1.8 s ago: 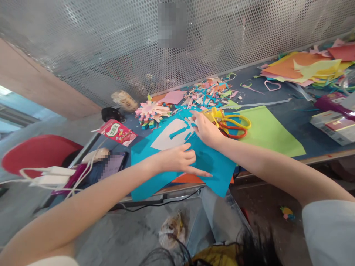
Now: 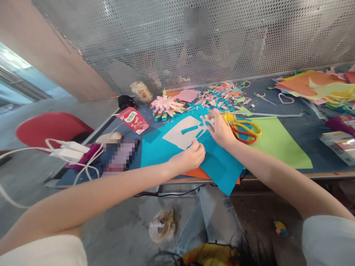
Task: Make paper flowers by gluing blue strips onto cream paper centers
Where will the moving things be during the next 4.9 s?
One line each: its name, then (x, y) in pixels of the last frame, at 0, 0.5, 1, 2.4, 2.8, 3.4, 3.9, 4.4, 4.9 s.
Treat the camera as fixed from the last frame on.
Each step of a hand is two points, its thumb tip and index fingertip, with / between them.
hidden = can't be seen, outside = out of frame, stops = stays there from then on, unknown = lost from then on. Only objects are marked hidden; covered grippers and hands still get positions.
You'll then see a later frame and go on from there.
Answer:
cream paper flower with blue strips: (205, 124) (206, 124) (207, 123) (205, 124) (203, 122) (194, 119) (197, 121) stops
left hand: (200, 155)/(201, 152) (200, 153)/(197, 151) (199, 152)/(194, 153) (187, 151)/(185, 152) (201, 129)/(194, 116) (190, 120)/(182, 118) (193, 121)/(186, 117) stops
right hand: (209, 126)/(207, 112) (210, 126)/(207, 112) (211, 125)/(208, 111) (209, 127)/(205, 113) (205, 125)/(207, 108) (203, 147)/(190, 138) (201, 148)/(190, 144) (202, 146)/(188, 141) (202, 146)/(189, 144)

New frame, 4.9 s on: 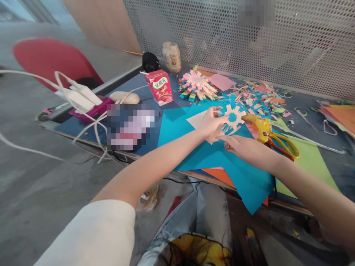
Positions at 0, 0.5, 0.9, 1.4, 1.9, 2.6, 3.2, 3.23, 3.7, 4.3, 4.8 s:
right hand: (231, 148)/(217, 140) (230, 147)/(217, 143) (229, 148)/(218, 144) (225, 151)/(219, 143) (227, 148)/(220, 145) (228, 146)/(219, 145) (232, 155)/(220, 148) (232, 154)/(219, 149) (230, 147)/(219, 148) (229, 150)/(226, 143) (231, 151)/(226, 145)

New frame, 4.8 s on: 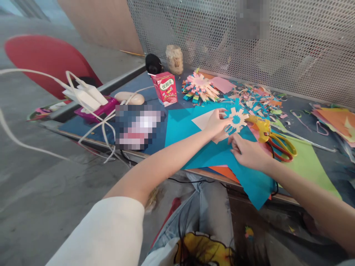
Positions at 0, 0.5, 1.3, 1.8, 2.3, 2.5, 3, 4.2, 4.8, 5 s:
cream paper flower with blue strips: (236, 119) (235, 120) (237, 120) (236, 121) (244, 115) (247, 119) (260, 114) (244, 124) stops
left hand: (232, 119)/(226, 112) (231, 119)/(226, 112) (232, 119)/(226, 112) (231, 119)/(226, 112) (237, 115)/(232, 107) (240, 119)/(234, 110) (229, 151)/(239, 137) (237, 158)/(255, 165) (237, 158)/(256, 163) (232, 159)/(253, 166)
right hand: (234, 149)/(229, 145) (235, 152)/(227, 144) (233, 150)/(227, 147) (234, 150)/(231, 151) (240, 127)/(243, 134) (241, 124)/(246, 138) (255, 120)/(262, 134) (240, 131)/(246, 139) stops

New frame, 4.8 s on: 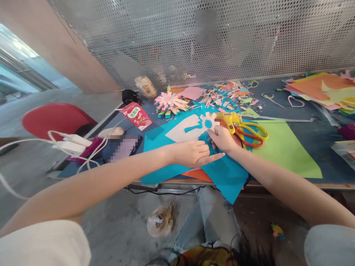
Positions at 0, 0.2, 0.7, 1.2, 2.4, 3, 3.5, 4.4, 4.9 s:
left hand: (205, 157)/(223, 157) (202, 159)/(221, 160) (207, 156)/(226, 153) (209, 154)/(226, 149) (198, 157)/(212, 152) (203, 159)/(220, 154) (208, 156)/(224, 153) (196, 151)/(205, 136) (203, 160)/(222, 162)

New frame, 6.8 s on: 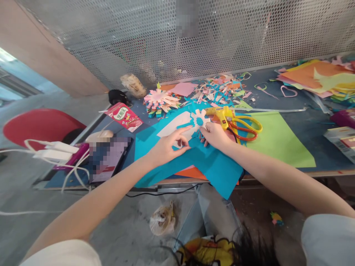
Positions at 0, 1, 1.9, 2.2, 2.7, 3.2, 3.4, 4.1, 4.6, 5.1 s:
cream paper flower with blue strips: (200, 121) (194, 123) (182, 105) (177, 110) (181, 110) (178, 110) (178, 110) (175, 109) stops
yellow hot glue gun: (224, 115) (224, 115) (220, 112) (216, 107) (220, 87) (212, 92) (211, 92) (211, 93) (214, 89) (210, 94)
long translucent glue stick: (276, 111) (276, 111) (269, 110) (266, 109) (267, 58) (265, 56) (250, 62) (260, 56) (265, 57) (262, 52)
left hand: (188, 147)/(192, 127) (189, 129)/(176, 100) (174, 116)/(176, 100) (170, 114)/(174, 100) (173, 117)/(174, 119) (171, 117)/(172, 115) (170, 116)/(171, 117) (168, 115)/(171, 115) (168, 115)/(171, 115) (168, 114)/(173, 112)
right hand: (200, 128)/(202, 134) (193, 130)/(199, 138) (218, 118)/(228, 117) (221, 113)/(223, 119) (216, 105)/(228, 93) (215, 109)/(222, 91) (215, 108)/(221, 91) (216, 107)/(219, 92) (214, 108)/(224, 89) (216, 108)/(218, 91)

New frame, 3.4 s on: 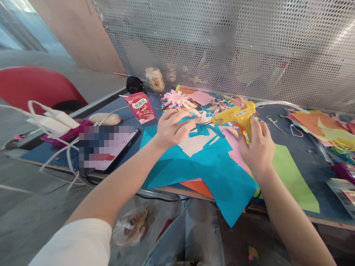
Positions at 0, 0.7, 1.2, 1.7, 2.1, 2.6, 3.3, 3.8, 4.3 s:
cream paper flower with blue strips: (202, 120) (202, 120) (202, 119) (203, 120) (201, 119) (205, 130) (205, 145) stops
yellow hot glue gun: (239, 115) (238, 115) (242, 113) (237, 116) (240, 113) (251, 114) (244, 134) (241, 131) (236, 132)
long translucent glue stick: (286, 103) (296, 102) (301, 104) (300, 100) (304, 101) (322, 105) (317, 121) (322, 101) (315, 108)
left hand: (194, 124)/(194, 125) (193, 123)/(196, 124) (193, 123)/(196, 124) (194, 122)/(200, 122) (191, 122)/(197, 119) (198, 130)/(198, 135) (262, 124)/(267, 111) (268, 112)/(263, 115) (260, 112)/(257, 117)
right hand: (239, 130)/(247, 117) (240, 129)/(246, 117) (238, 130)/(252, 116) (240, 130)/(246, 116) (239, 130)/(249, 115) (237, 130)/(260, 116) (234, 130)/(245, 129) (231, 130)/(242, 131) (230, 131)/(238, 132)

